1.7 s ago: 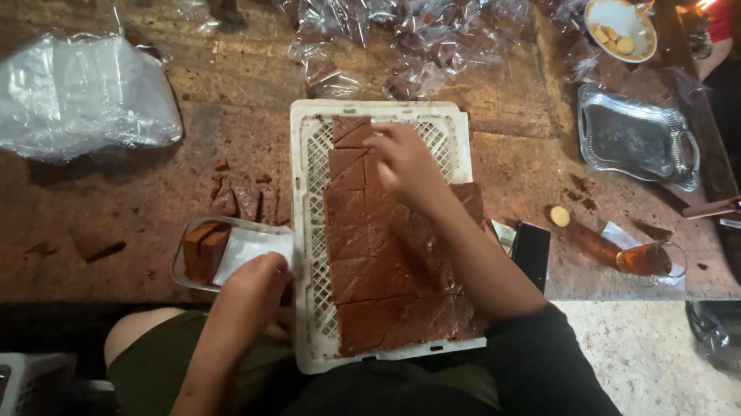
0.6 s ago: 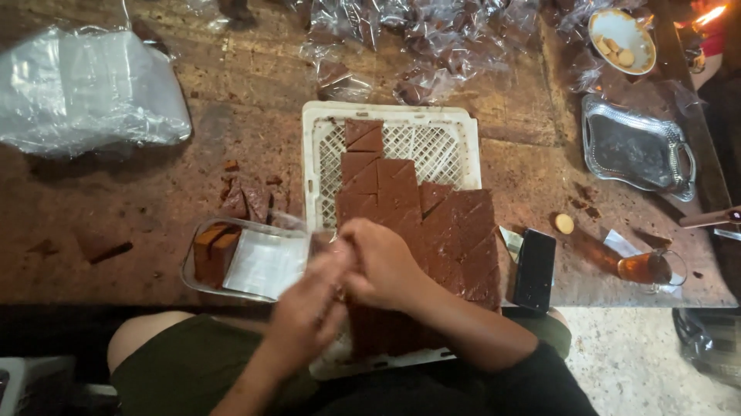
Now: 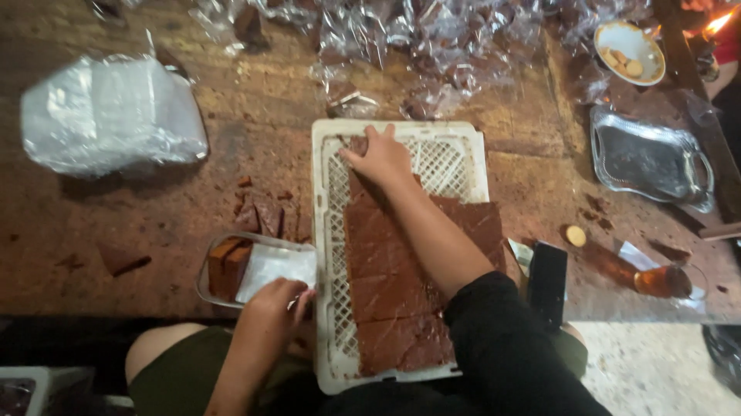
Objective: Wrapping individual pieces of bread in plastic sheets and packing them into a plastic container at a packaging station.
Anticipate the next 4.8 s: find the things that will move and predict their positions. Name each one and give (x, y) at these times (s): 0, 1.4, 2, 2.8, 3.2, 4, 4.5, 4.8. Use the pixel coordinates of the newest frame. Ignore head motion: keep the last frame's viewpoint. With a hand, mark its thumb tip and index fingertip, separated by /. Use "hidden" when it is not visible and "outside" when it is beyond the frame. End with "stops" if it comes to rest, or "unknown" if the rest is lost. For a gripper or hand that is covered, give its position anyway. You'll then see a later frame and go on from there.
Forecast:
triangular brown bread piece: (363, 178) (363, 178) (363, 178) (361, 182) (314, 286) (341, 232) hidden hidden
triangular brown bread piece: (372, 194) (372, 194) (372, 194) (372, 194) (372, 194) (372, 194) (369, 177) (378, 204)
clear plastic sheet: hidden hidden hidden hidden (292, 262) (362, 270) hidden hidden
left hand: (312, 295)/(305, 294) (300, 346)/(308, 295) (344, 303)/(358, 259) (307, 310)/(296, 312) (307, 293)/(326, 249) (357, 324)/(378, 306) (283, 302)/(294, 284) (288, 297)/(311, 274)
right hand: (337, 151)/(364, 133) (404, 264)/(391, 224) (391, 309)/(363, 276) (359, 197)/(365, 172) (360, 299)/(328, 287) (357, 268)/(355, 220) (370, 198)/(344, 180) (390, 223)/(373, 182)

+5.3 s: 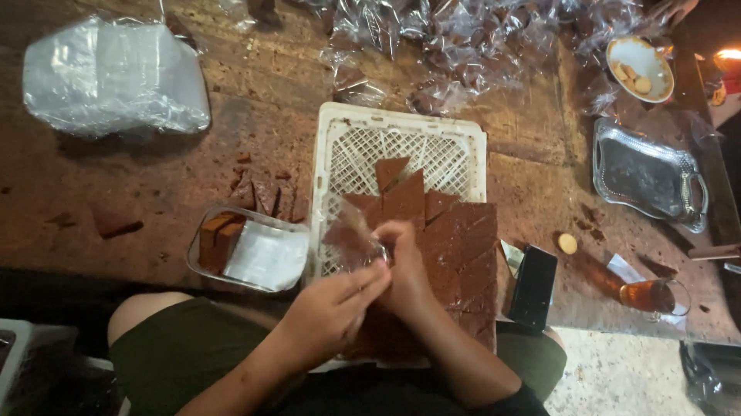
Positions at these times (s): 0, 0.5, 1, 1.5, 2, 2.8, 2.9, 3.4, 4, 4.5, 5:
triangular brown bread piece: (390, 171) (390, 171) (390, 171) (390, 171) (390, 171) (390, 171) (390, 171) (372, 171) (336, 239) hidden hidden
triangular brown bread piece: (359, 202) (359, 202) (333, 242) (322, 244) hidden hidden hidden hidden hidden hidden hidden
triangular brown bread piece: hidden hidden (370, 213) (370, 213) (370, 213) (340, 231) (357, 250) hidden hidden hidden hidden
triangular brown bread piece: (408, 193) (408, 193) (408, 193) (408, 193) (408, 193) (408, 193) (408, 193) (408, 193) (408, 193) (401, 200) (330, 251)
clear plastic sheet: hidden (282, 252) (287, 253) (282, 217) hidden hidden hidden hidden hidden hidden hidden
clear plastic sheet: hidden hidden hidden hidden (282, 248) (338, 234) (361, 258) hidden hidden hidden hidden
left hand: (370, 298)/(387, 273) (293, 273)/(294, 268) (297, 245)/(285, 239) (314, 257)/(327, 220) (298, 291)/(295, 274) (348, 294)/(379, 258) (347, 300)/(373, 277) (290, 267)/(294, 261) (343, 290)/(365, 255) (287, 268)/(287, 265) (319, 265)/(337, 220)
right hand: (393, 233)/(375, 241) (345, 219)/(360, 181) (348, 259)/(336, 243) (360, 281)/(321, 246) (395, 194)/(375, 157) (363, 250)/(366, 229) (378, 257)/(344, 236) (373, 189)/(376, 157) (356, 260)/(328, 249) (409, 197)/(404, 201) (351, 288)/(333, 251)

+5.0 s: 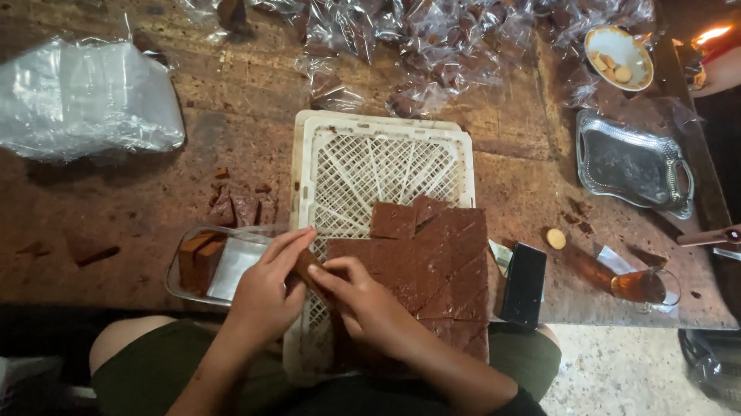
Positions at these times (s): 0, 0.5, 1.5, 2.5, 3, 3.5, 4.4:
triangular brown bread piece: (308, 266) (341, 280) hidden hidden hidden hidden hidden
triangular brown bread piece: (388, 215) (388, 215) (384, 188) (367, 178) (323, 199) (335, 253) hidden
black smartphone: (523, 284) (523, 284) (523, 284) (523, 284) (523, 284) (523, 284) (526, 269)
left hand: (299, 280)/(315, 233) (306, 286)/(324, 246) (264, 289)/(275, 266) (271, 334)/(277, 313) (261, 299)/(278, 274) (370, 298)/(383, 301) (403, 360)/(419, 331)
right hand: (331, 303)/(309, 267) (360, 287)/(331, 263) (397, 208)/(391, 199) (403, 182)/(430, 137) (324, 216)/(323, 204) (353, 260)/(353, 245) (503, 283)/(547, 272)

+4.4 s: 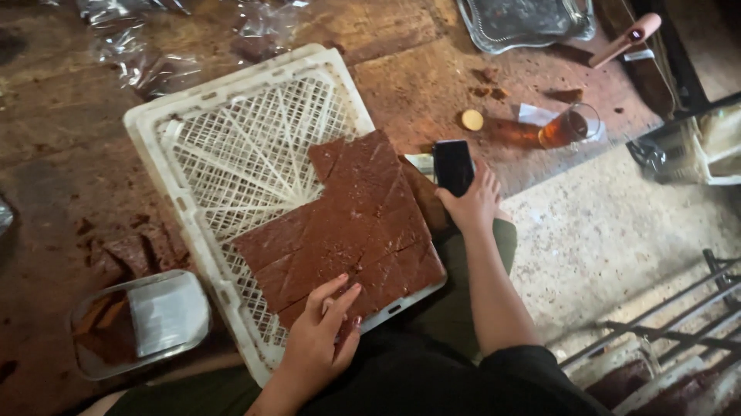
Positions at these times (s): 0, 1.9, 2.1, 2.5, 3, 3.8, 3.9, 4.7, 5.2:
triangular brown bread piece: (255, 244) (255, 244) (255, 244) (252, 237) (233, 288) hidden hidden hidden hidden
triangular brown bread piece: hidden hidden hidden hidden hidden (244, 228) (229, 247) (251, 209) hidden
triangular brown bread piece: hidden hidden hidden hidden hidden (260, 290) (260, 290) (260, 290) (269, 273)
black smartphone: (454, 168) (452, 182) (446, 191) stops
left hand: (357, 321)/(359, 289) (306, 395)/(324, 377) (254, 376)/(257, 371) (202, 320)/(197, 315) (220, 315)/(212, 275) (190, 316)/(187, 309) (193, 316)/(189, 294) (210, 311)/(214, 298) (203, 329)/(203, 319)
right hand: (440, 191)/(476, 160) (430, 168)/(466, 135) (332, 207)/(322, 197) (267, 240)/(258, 229) (254, 297)/(219, 291) (260, 250)/(238, 226) (251, 260)/(222, 252) (301, 217)/(286, 199) (279, 266)/(267, 270)

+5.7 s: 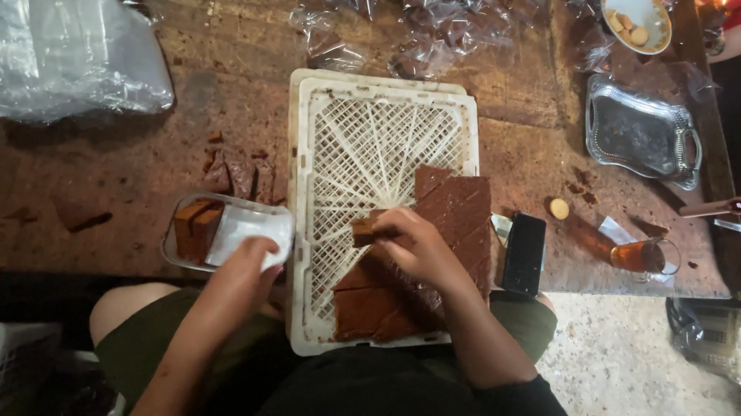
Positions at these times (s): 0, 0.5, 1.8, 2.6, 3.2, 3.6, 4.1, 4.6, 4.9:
triangular brown bread piece: (367, 230) (377, 214) hidden hidden hidden hidden hidden hidden hidden
triangular brown bread piece: (350, 300) (350, 300) (306, 232) hidden hidden hidden hidden hidden hidden
triangular brown bread piece: hidden hidden hidden (348, 270) (395, 159) hidden hidden hidden hidden
triangular brown bread piece: hidden hidden (385, 221) (385, 221) (385, 221) (387, 224) (313, 211) hidden hidden
triangular brown bread piece: hidden hidden hidden hidden hidden hidden (402, 229) (380, 222) (365, 218)
clear plastic sheet: hidden hidden hidden hidden hidden (263, 237) (304, 203) hidden hidden
left hand: (277, 293)/(276, 258) (269, 253)/(276, 234) (301, 249)/(314, 216) (272, 260)/(273, 253) (305, 255)/(309, 234) (273, 262)/(279, 251) (339, 258)/(354, 228) (272, 262)/(269, 259) (286, 264)/(303, 238)
right hand: (380, 246)/(372, 231) (391, 232)/(385, 219) (332, 264)/(311, 233) (364, 289)/(347, 272) (406, 205)/(408, 174) (395, 242)/(391, 209) (372, 258)/(348, 228) (395, 240)/(376, 230) (381, 239)/(366, 219)

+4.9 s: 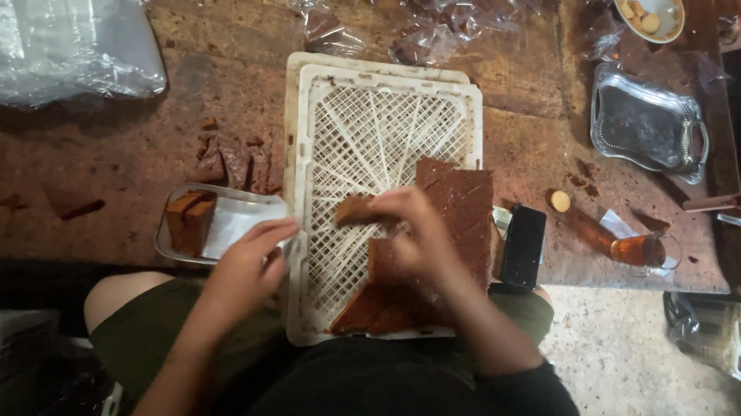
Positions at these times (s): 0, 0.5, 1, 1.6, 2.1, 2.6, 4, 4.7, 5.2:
triangular brown bread piece: (360, 209) (383, 146) hidden hidden hidden hidden hidden hidden hidden
triangular brown bread piece: (382, 253) (382, 253) (388, 219) (386, 188) hidden hidden hidden hidden hidden
triangular brown bread piece: (431, 170) (431, 170) (431, 170) (431, 170) (380, 201) (368, 224) hidden hidden hidden
triangular brown bread piece: hidden hidden hidden hidden (465, 180) (465, 180) (465, 180) (431, 183) (351, 228)
left hand: (280, 255)/(297, 229) (298, 253)/(308, 232) (271, 244)/(267, 235) (305, 218)/(321, 233) (273, 246)/(284, 227) (318, 254)/(333, 236) (349, 279)/(378, 255) (277, 244)/(282, 225) (336, 240)/(350, 195)
right hand: (377, 231)/(362, 210) (409, 179)/(386, 169) (400, 247)/(397, 233) (402, 193)/(396, 179) (364, 225)/(369, 204) (393, 228)/(394, 208) (365, 254)/(341, 227) (439, 200)/(439, 182) (360, 252)/(354, 226)

